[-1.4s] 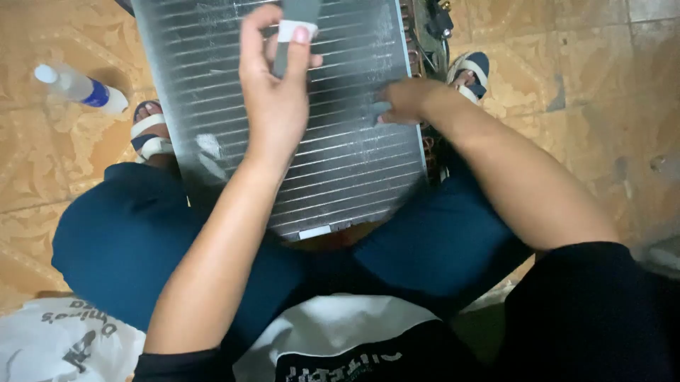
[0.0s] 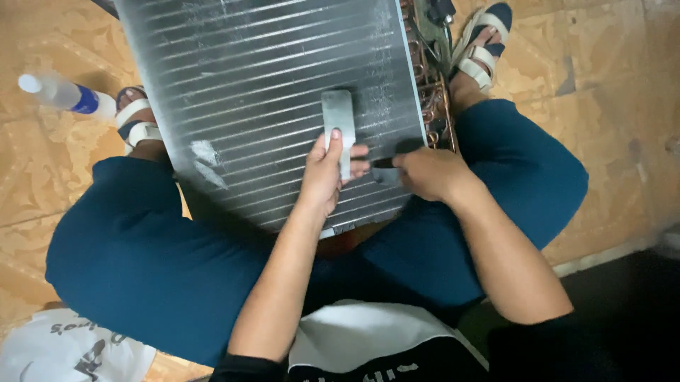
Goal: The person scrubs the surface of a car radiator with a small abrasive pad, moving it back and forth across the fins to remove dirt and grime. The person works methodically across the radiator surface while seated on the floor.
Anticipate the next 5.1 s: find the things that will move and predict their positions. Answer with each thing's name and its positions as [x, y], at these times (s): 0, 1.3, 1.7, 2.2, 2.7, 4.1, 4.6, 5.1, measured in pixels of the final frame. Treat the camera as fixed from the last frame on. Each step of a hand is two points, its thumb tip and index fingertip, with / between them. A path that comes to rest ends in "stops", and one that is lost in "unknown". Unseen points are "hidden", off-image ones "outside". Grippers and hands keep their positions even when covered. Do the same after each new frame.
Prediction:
gray metal scraper with white band: [339, 129] [347, 144] [346, 143] [347, 141] [344, 134] [354, 142] stops
gray metal scraper: [388, 172] [394, 137] [394, 133] [391, 132] [398, 112] [385, 108] stops
left hand: [333, 132]/[342, 131] [356, 162]/[337, 130] [355, 160]/[332, 133] [350, 160]/[329, 131] [361, 149]/[330, 127] [354, 138]/[348, 131] stops
right hand: [406, 179]/[401, 173] [413, 139]/[411, 142] [412, 132]/[409, 140] [396, 148]/[406, 128] [409, 118]/[415, 105] [389, 112]/[386, 93] [386, 114]/[386, 92] [384, 114]/[388, 94]

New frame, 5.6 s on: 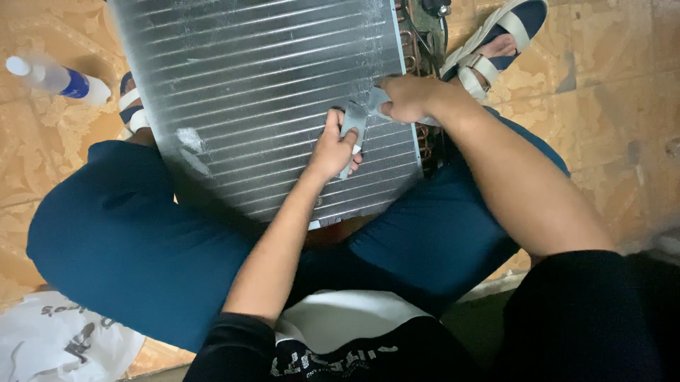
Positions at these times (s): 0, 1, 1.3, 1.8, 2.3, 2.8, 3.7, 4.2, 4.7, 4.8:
gray metal scraper with white band: [353, 134] [353, 132] [352, 132] [349, 131] [351, 133] [340, 111] [340, 119] stops
gray metal scraper: [379, 102] [380, 102] [379, 102] [382, 93] [383, 88] [384, 80] [375, 84] [372, 87] stops
left hand: [352, 128]/[349, 124] [351, 132]/[348, 122] [350, 131]/[347, 123] [348, 131]/[344, 121] [349, 131]/[344, 123] [342, 115]/[337, 102] [339, 119]/[335, 108] stops
right hand: [381, 107]/[386, 89] [389, 107]/[388, 92] [387, 108]/[387, 94] [392, 103]/[397, 93] [389, 100]/[397, 88] [393, 102]/[397, 76] [392, 103]/[385, 73] [387, 104]/[382, 75] [384, 107]/[379, 80] [383, 106]/[379, 81]

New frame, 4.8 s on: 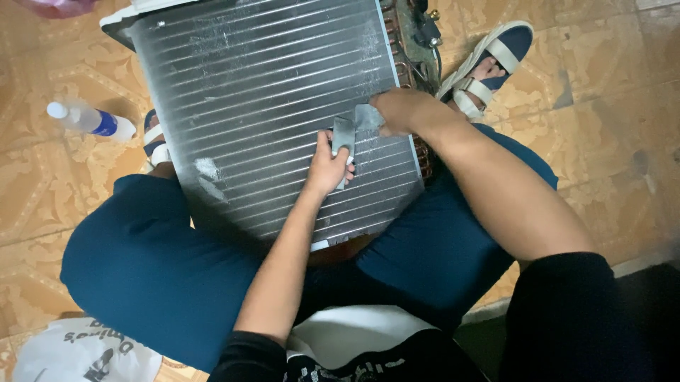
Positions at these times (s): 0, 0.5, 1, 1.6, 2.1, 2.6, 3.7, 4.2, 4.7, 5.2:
gray metal scraper: [371, 119] [370, 120] [375, 112] [383, 109] [386, 125] [379, 122] [376, 125] [376, 122] [376, 129] [374, 129]
left hand: [343, 149]/[338, 139] [344, 150]/[339, 140] [343, 151]/[340, 142] [343, 152]/[338, 142] [343, 154]/[339, 143] [349, 155]/[349, 143] [350, 160]/[349, 148] stops
right hand: [381, 133]/[377, 110] [381, 138]/[375, 112] [386, 132]/[385, 110] [396, 127]/[397, 114] [382, 131]/[401, 122] [380, 124]/[397, 119] [376, 128]/[391, 123] [377, 123]/[394, 121] [375, 129]/[390, 127] [375, 130]/[389, 126]

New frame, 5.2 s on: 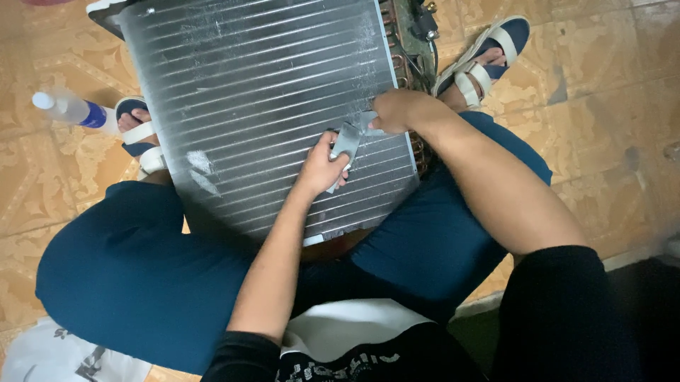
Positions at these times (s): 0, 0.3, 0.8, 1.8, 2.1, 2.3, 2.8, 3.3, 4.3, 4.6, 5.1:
gray metal scraper: [371, 123] [370, 122] [371, 122] [367, 121] [368, 121] [364, 107] [380, 106] [377, 114] stops
left hand: [343, 157]/[342, 144] [344, 157]/[343, 144] [344, 157]/[343, 146] [346, 156]/[344, 144] [346, 155]/[344, 144] [345, 155]/[343, 144] [344, 152]/[343, 141] [352, 149]/[352, 135] stops
right hand: [371, 124]/[386, 121] [371, 122]/[386, 120] [371, 123]/[386, 122] [367, 120]/[379, 119] [367, 124]/[381, 122] [364, 108]/[369, 101] [384, 110]/[396, 109] [378, 113]/[390, 110] [373, 111]/[386, 105] [378, 114]/[388, 109] [378, 116]/[387, 107]

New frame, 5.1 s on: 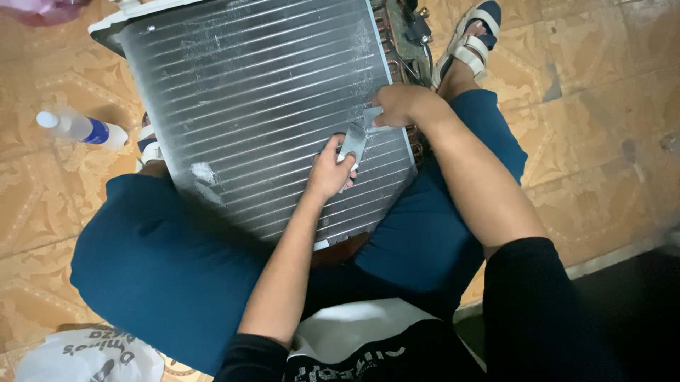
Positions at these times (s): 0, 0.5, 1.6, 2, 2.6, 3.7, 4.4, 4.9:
gray metal scraper: [374, 119] [373, 117] [374, 127] [375, 127] [391, 121] [377, 132] stops
left hand: [351, 156]/[350, 143] [350, 157]/[350, 144] [353, 159]/[348, 147] [356, 159]/[350, 146] [357, 163]/[347, 146] [343, 162]/[336, 149] [353, 159]/[343, 150] [355, 158]/[348, 148]
right hand: [374, 123]/[383, 114] [373, 120]/[380, 111] [369, 111]/[385, 117] [371, 110]/[382, 111] [389, 149]/[394, 110] [385, 134]/[396, 131] [381, 129]/[394, 129] [381, 128]/[397, 130]

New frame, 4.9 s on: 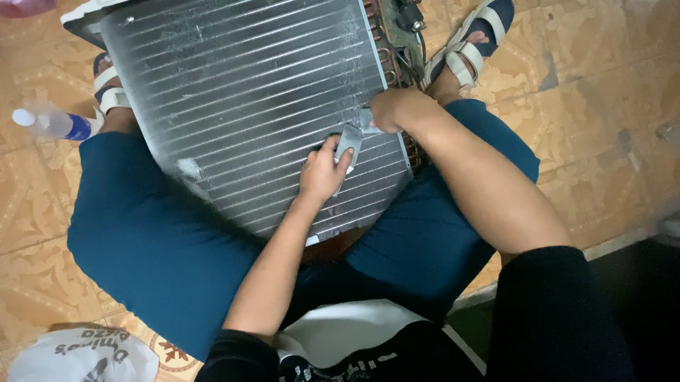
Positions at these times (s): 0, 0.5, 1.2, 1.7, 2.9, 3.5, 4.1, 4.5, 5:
right hand: [376, 122]/[391, 123] [371, 125]/[388, 126] [372, 126]/[382, 126] [373, 130]/[388, 130] [374, 132]/[389, 130] [363, 130]/[380, 131] [369, 131]/[385, 128] stops

